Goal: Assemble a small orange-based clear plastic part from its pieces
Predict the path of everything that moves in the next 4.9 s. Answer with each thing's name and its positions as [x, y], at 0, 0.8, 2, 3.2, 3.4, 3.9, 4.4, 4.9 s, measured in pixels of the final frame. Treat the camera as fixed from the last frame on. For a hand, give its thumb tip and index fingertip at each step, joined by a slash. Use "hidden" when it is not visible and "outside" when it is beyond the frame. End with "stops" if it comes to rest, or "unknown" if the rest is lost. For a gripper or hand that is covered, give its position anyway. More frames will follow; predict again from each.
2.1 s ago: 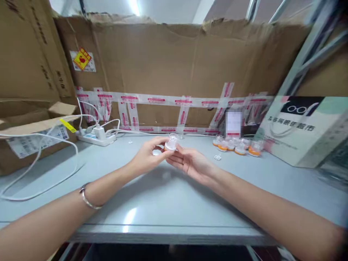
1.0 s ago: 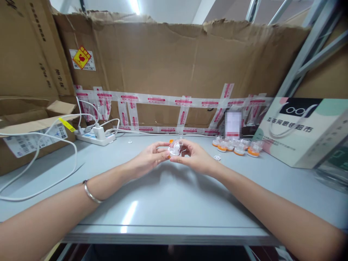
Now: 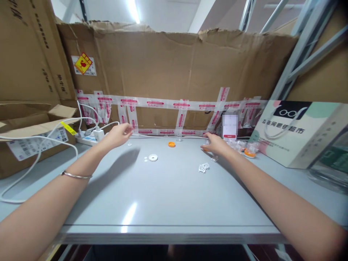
round white plastic disc: [153, 157] [153, 157] hidden [154, 158] [154, 158] [170, 161] [170, 166] [169, 166]
left hand: [134, 133]/[134, 132] [140, 139]/[144, 141] [171, 165]/[175, 162] [154, 156]/[153, 157] [154, 159]/[153, 160] [166, 161]/[168, 165] [166, 161]/[168, 163] [117, 160]/[119, 161]
right hand: [204, 146]/[204, 138] [196, 136]/[195, 134] [182, 148]/[179, 147] [185, 147]/[182, 148] [184, 148]/[182, 149] [182, 148]/[179, 150] [180, 152]/[178, 152] [179, 155]/[176, 156]

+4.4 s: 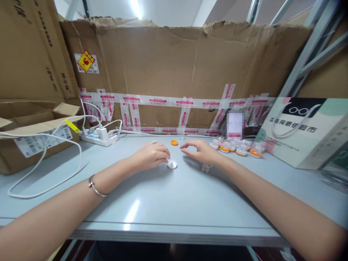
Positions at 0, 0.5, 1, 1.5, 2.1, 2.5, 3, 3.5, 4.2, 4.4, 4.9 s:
round white plastic disc: [172, 165] [172, 164] [172, 164] [171, 163] [167, 161] [168, 161] [168, 161] [167, 161] [168, 159] stops
left hand: [169, 160]/[170, 162] [120, 158]/[122, 159] [119, 158]/[119, 159] [119, 154]/[120, 157] [166, 156]/[167, 159] [167, 156]/[167, 158] [168, 158]/[167, 159] [168, 157]/[168, 159] [163, 159]/[168, 161] stops
right hand: [183, 150]/[180, 150] [182, 154]/[179, 154] [182, 154]/[179, 155] [174, 166]/[171, 163] [172, 159]/[170, 159] [170, 163]/[169, 159] [169, 164]/[169, 161] [169, 165]/[168, 160] [171, 162]/[169, 158] stops

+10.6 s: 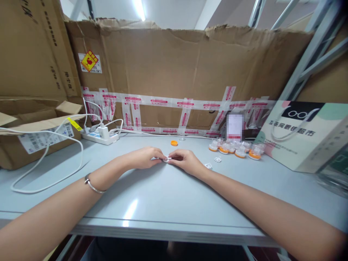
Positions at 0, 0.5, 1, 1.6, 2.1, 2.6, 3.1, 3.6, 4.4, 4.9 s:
round white plastic disc: [167, 159] [167, 159] [167, 158] [166, 165] stops
tiny white gear: hidden hidden [149, 158] [157, 161] [165, 163] hidden hidden hidden hidden hidden
tiny white gear: hidden hidden [150, 155] [150, 155] hidden hidden hidden [152, 157] [171, 152] [171, 152]
left hand: [161, 161]/[168, 162] [161, 161]/[169, 163] [143, 154]/[147, 154] [147, 156]/[150, 157] [162, 164]/[164, 165] [164, 167]/[169, 173] [163, 164]/[169, 170] [151, 161]/[152, 158] [169, 152]/[169, 154] [169, 151]/[169, 154]
right hand: [168, 161]/[168, 160] [168, 162]/[167, 161] [169, 163]/[167, 154] [169, 170]/[162, 158] [168, 172]/[164, 162] [168, 173]/[164, 162] [168, 173]/[164, 161] [168, 170]/[165, 158] [173, 154]/[169, 150] [175, 154]/[170, 153]

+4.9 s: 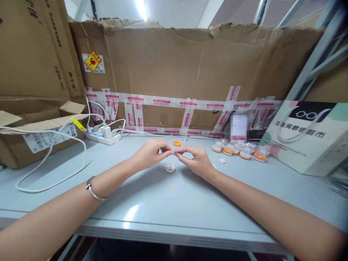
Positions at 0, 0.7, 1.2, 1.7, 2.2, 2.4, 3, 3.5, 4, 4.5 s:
tiny white gear: [174, 153] [173, 165] hidden hidden hidden hidden hidden hidden hidden hidden
white plastic lattice holder: [222, 161] [222, 161] [222, 161] [222, 161] [222, 161] [222, 161] [222, 161] [222, 161] [210, 148] [183, 147]
left hand: [172, 152]/[172, 154] [174, 174]/[170, 166] [174, 175]/[171, 166] [174, 174]/[171, 166] [172, 171]/[174, 163] [171, 171]/[175, 163] [169, 152]/[168, 149] [163, 146]/[164, 144] [170, 145]/[173, 141] [182, 155]/[187, 140]
right hand: [178, 155]/[173, 153] [176, 167]/[172, 170] [176, 169]/[173, 171] [177, 169]/[173, 171] [185, 150]/[183, 152] [195, 138]/[198, 145] [206, 129]/[206, 135] [228, 157]/[222, 153] [210, 151]/[208, 151] [184, 146]/[181, 150]

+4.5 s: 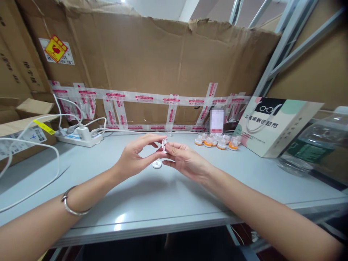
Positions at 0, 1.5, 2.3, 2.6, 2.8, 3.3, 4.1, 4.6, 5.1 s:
white plastic lattice holder: [164, 146] [163, 153] [164, 152] [163, 146] [162, 149] [162, 151] [164, 154] [164, 151] [159, 147]
left hand: [163, 154]/[167, 139] [161, 158]/[167, 144] [162, 158]/[169, 147] [160, 152]/[164, 143] [163, 155]/[166, 145] [162, 155]/[166, 147] [164, 157]/[168, 148] [167, 158]/[168, 146] [161, 153]/[163, 141]
right hand: [165, 145]/[162, 149] [166, 152]/[161, 155] [165, 146]/[163, 144] [167, 145]/[165, 140] [166, 147]/[164, 140] [167, 148]/[166, 141] [165, 150]/[164, 144] [164, 150]/[162, 143] [192, 158]/[192, 152]

